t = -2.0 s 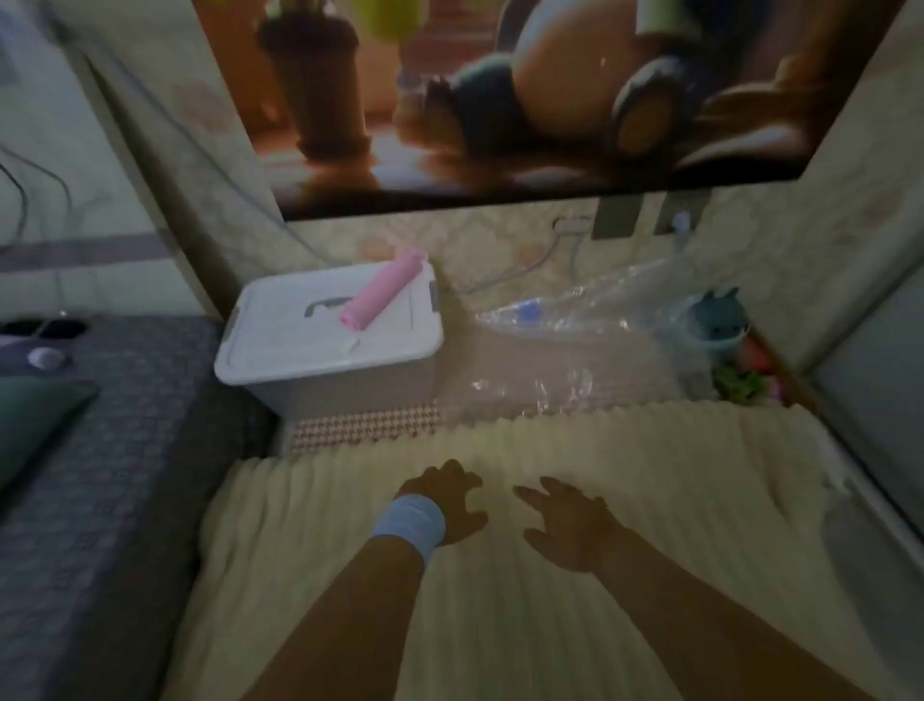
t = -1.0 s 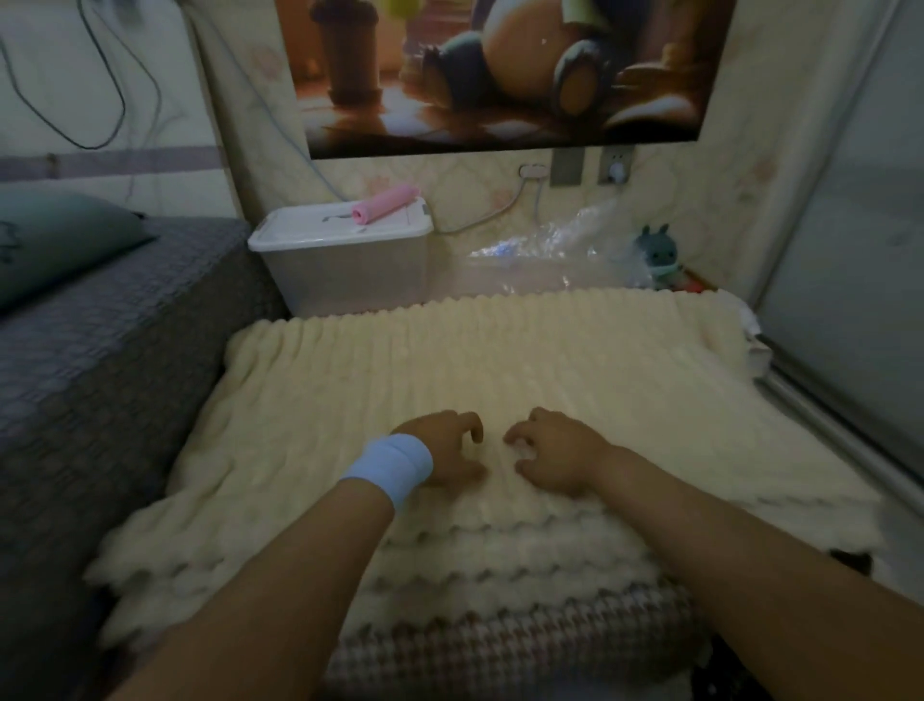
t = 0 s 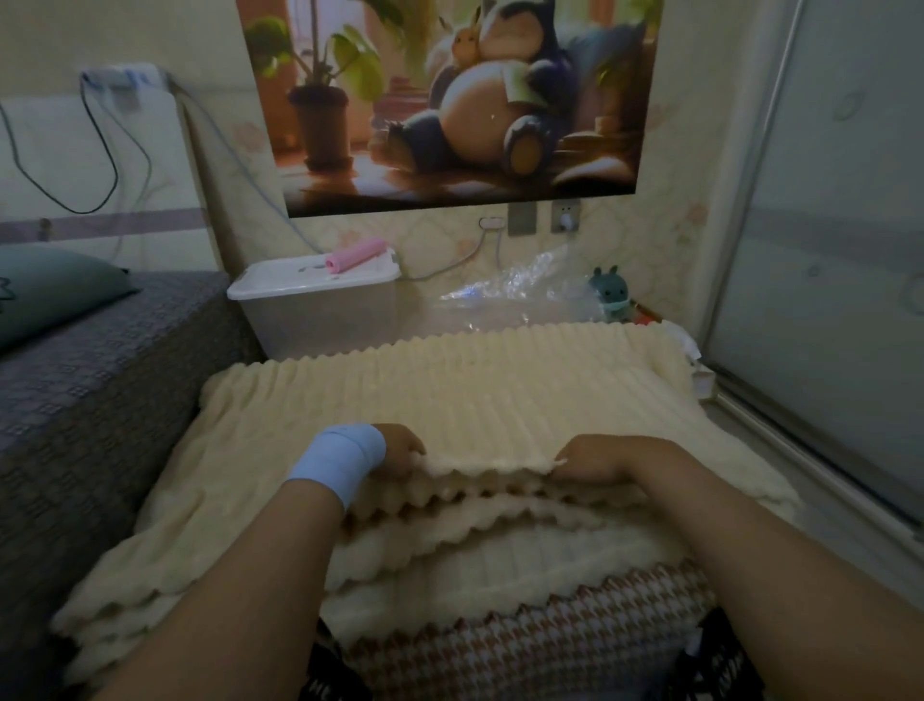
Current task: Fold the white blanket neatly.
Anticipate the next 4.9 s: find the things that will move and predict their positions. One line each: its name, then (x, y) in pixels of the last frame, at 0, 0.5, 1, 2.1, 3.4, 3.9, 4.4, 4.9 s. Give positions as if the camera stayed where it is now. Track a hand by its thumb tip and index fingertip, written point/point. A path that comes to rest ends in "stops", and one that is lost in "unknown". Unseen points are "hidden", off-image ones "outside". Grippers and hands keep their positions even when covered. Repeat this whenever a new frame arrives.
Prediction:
cream ribbed blanket: (448, 448) (452, 454) (490, 449) (469, 422) (427, 413) (427, 408) (434, 473) (466, 471)
left hand: (412, 460)/(416, 451) (498, 425)/(491, 417) (483, 373)/(472, 372) (495, 389)/(491, 370) (613, 505)/(597, 491) (631, 515)/(625, 467) (606, 505)/(604, 498) (369, 602)/(348, 543)
right hand: (540, 481)/(560, 489) (630, 459)/(635, 439) (644, 389)/(647, 386) (587, 374)/(598, 368) (692, 545)/(656, 463) (744, 479)/(723, 472) (655, 515)/(624, 464) (428, 556)/(413, 493)

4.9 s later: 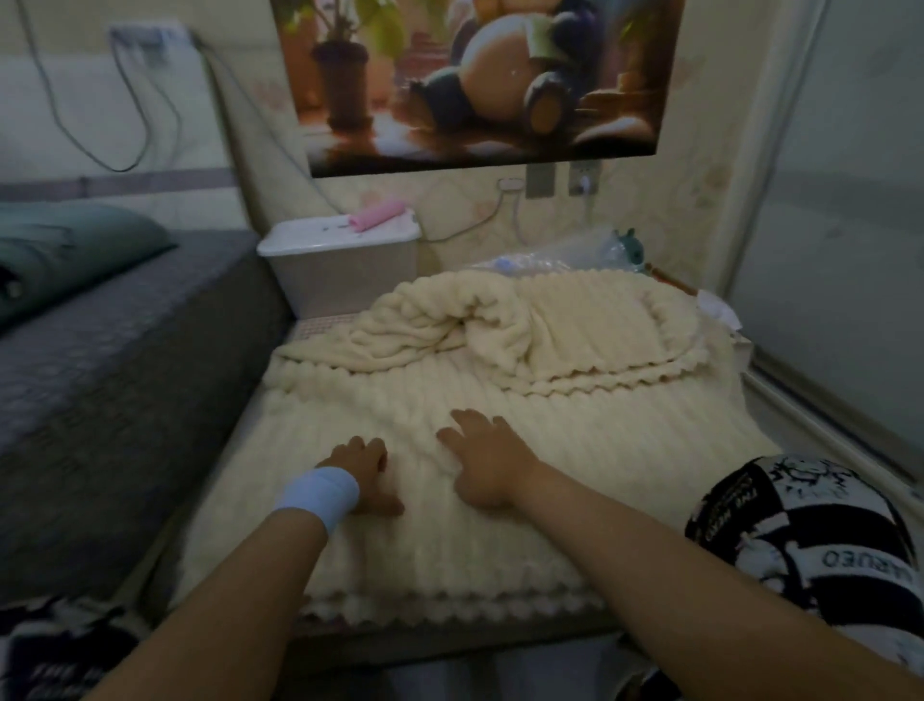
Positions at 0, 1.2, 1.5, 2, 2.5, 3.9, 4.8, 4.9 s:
cream ribbed blanket: (484, 419) (477, 420) (472, 430) (481, 420) (481, 393) (453, 385) (454, 365) (456, 366)
left hand: (403, 512)/(383, 467) (271, 455)/(238, 432) (208, 481)/(195, 473) (385, 379)/(390, 366) (391, 357)/(405, 336) (316, 376)/(283, 388) (344, 367)/(323, 351) (352, 372)/(327, 348)
right hand: (455, 477)/(440, 425) (320, 517)/(324, 475) (287, 542)/(300, 521) (432, 378)/(427, 363) (478, 342)/(470, 312) (373, 335)/(353, 318) (351, 355)/(354, 320) (359, 387)/(351, 333)

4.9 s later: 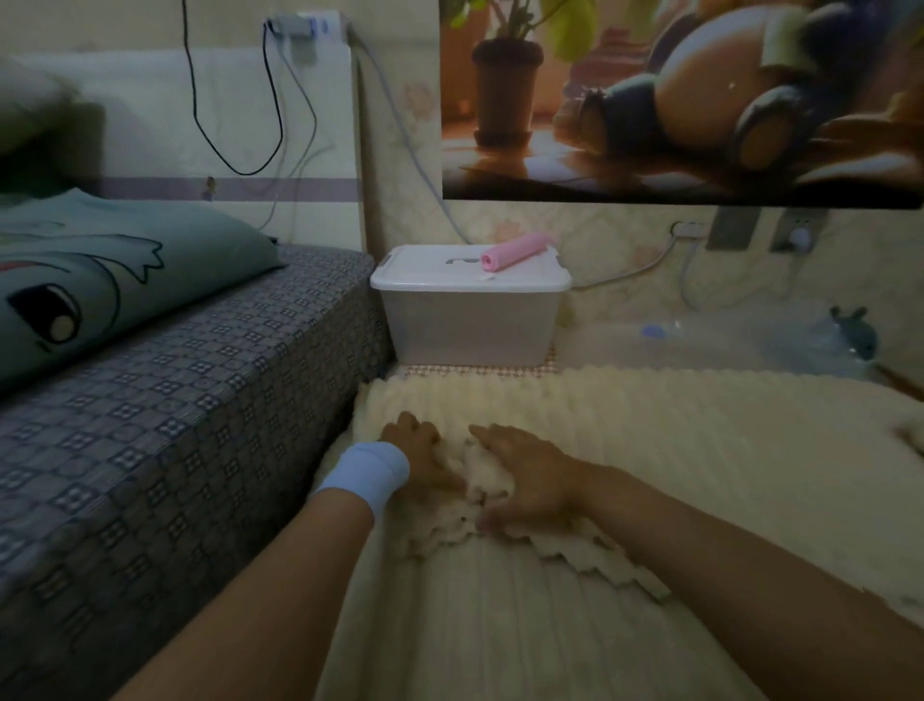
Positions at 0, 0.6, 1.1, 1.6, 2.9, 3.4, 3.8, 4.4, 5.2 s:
cream ribbed blanket: (628, 513) (617, 528) (631, 538) (593, 516) (740, 462) (646, 486) (625, 484) (646, 518) (604, 499)
left hand: (467, 483)/(434, 431) (325, 513)/(310, 494) (467, 529)/(449, 504) (850, 517)/(837, 483) (905, 255)/(909, 246) outside/(908, 486) (814, 461)/(813, 433) (495, 553)/(505, 477) (394, 414)/(395, 415)
right hand: (478, 519)/(473, 424) (519, 541)/(488, 490) (546, 535)/(530, 494) (887, 537)/(880, 503) outside outside (890, 499)/(887, 465) (607, 522)/(556, 462) (521, 412)/(514, 408)

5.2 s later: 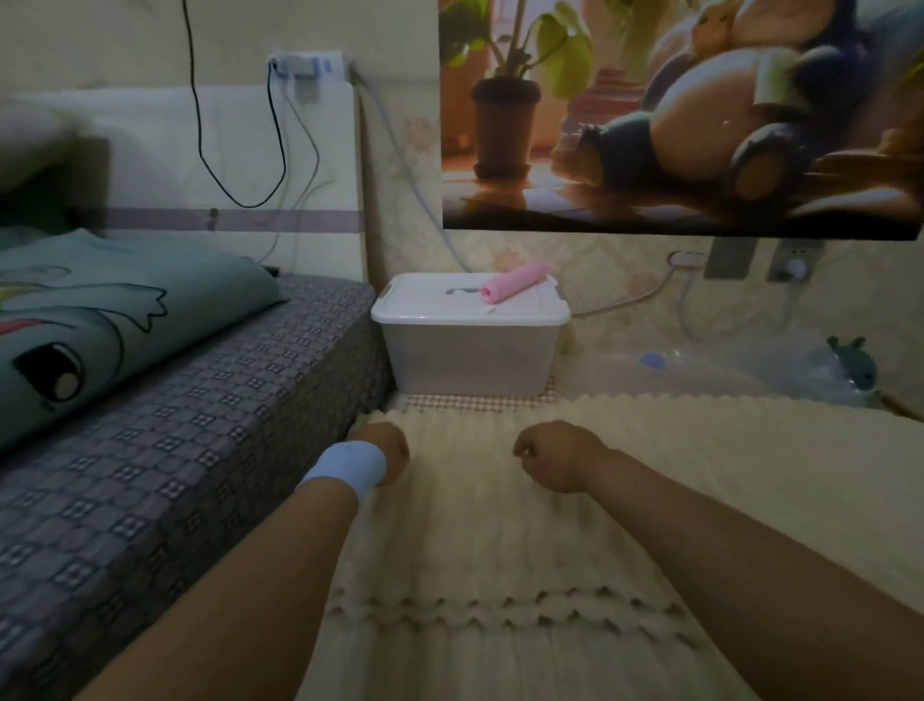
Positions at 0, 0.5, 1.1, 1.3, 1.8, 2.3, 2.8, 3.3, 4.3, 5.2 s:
cream ribbed blanket: (606, 535) (555, 513) (594, 515) (612, 526) (640, 597) (640, 597) (640, 597) (622, 584) (616, 539) (560, 497)
left hand: (394, 456)/(395, 455) (388, 411)/(383, 411) (422, 450)/(413, 429) (459, 496)/(448, 462) (502, 602)/(496, 576) outside outside outside outside (749, 551)/(715, 529)
right hand: (522, 455)/(515, 449) (514, 425)/(512, 412) (486, 452)/(493, 437) (481, 501)/(494, 476) (546, 634)/(537, 560) outside outside outside outside outside

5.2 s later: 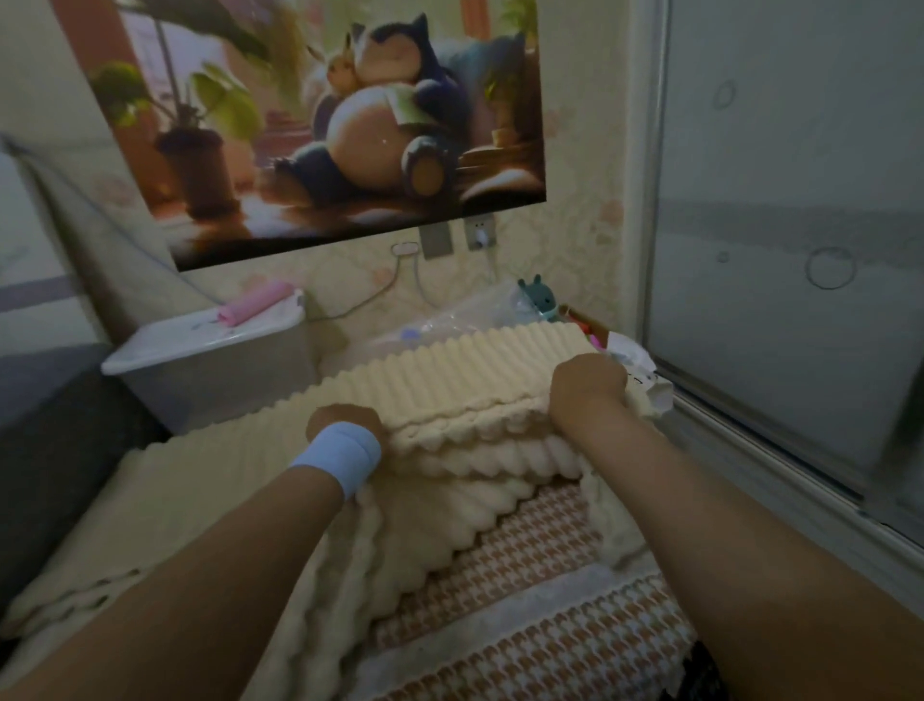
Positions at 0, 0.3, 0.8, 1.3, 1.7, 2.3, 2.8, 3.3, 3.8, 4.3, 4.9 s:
cream ribbed blanket: (346, 470) (390, 447) (401, 451) (424, 447) (470, 443) (485, 452) (448, 452) (386, 456) (400, 456) (384, 454) (376, 475)
left hand: (371, 437)/(363, 433) (373, 321)/(371, 313) (463, 425)/(465, 398) (518, 387)/(527, 362) (499, 337)/(493, 324) (476, 351)/(464, 349) (486, 381)/(479, 370) (373, 443)/(376, 424) (291, 554)/(285, 473) (161, 400)/(140, 366) (170, 431)/(158, 411)
right hand: (574, 386)/(570, 386) (551, 335)/(557, 328) (530, 395)/(525, 387) (577, 361)/(607, 343) (611, 329)/(618, 331) (562, 347)/(569, 342) (506, 375)/(522, 358) (414, 443)/(407, 415) (301, 479)/(274, 443) (217, 418)/(233, 362) (279, 441)/(277, 401)

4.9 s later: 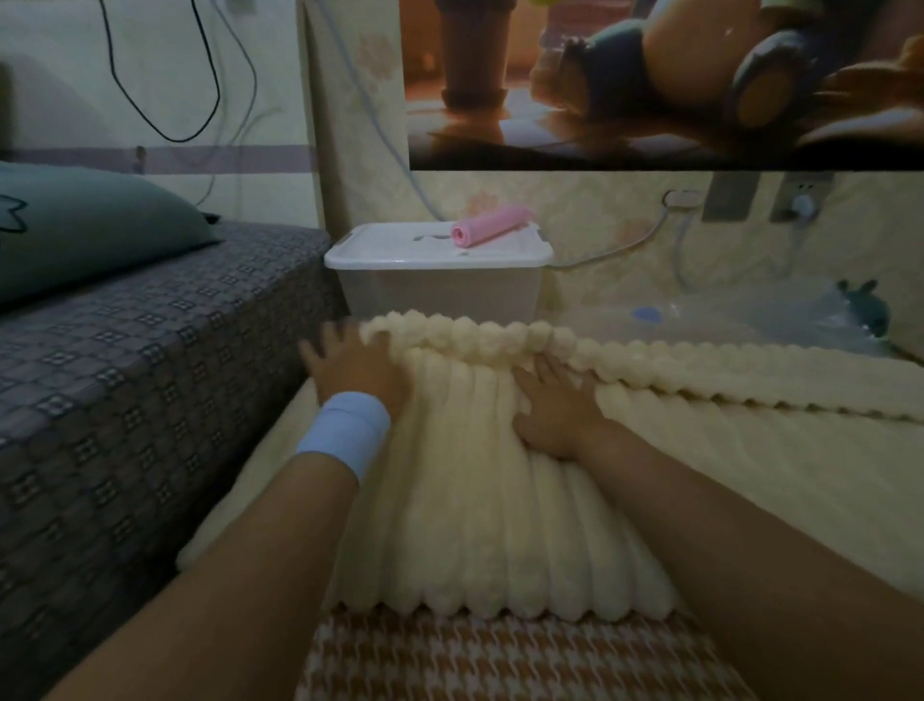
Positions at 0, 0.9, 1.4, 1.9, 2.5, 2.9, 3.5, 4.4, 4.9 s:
cream ribbed blanket: (549, 470) (627, 472) (714, 464) (730, 449) (767, 447) (797, 446) (636, 444) (627, 454) (611, 464)
left hand: (400, 361)/(387, 329) (705, 432)/(690, 405) (750, 389)/(740, 372) (821, 415)/(801, 384) outside outside (813, 501)/(767, 453) (829, 451)/(795, 445) (834, 464)/(777, 425)
right hand: (513, 414)/(515, 359) (742, 425)/(724, 400) (892, 399)/(892, 389) (867, 385)/(867, 363) outside outside (909, 439)/(882, 399) (834, 487)/(809, 421) outside

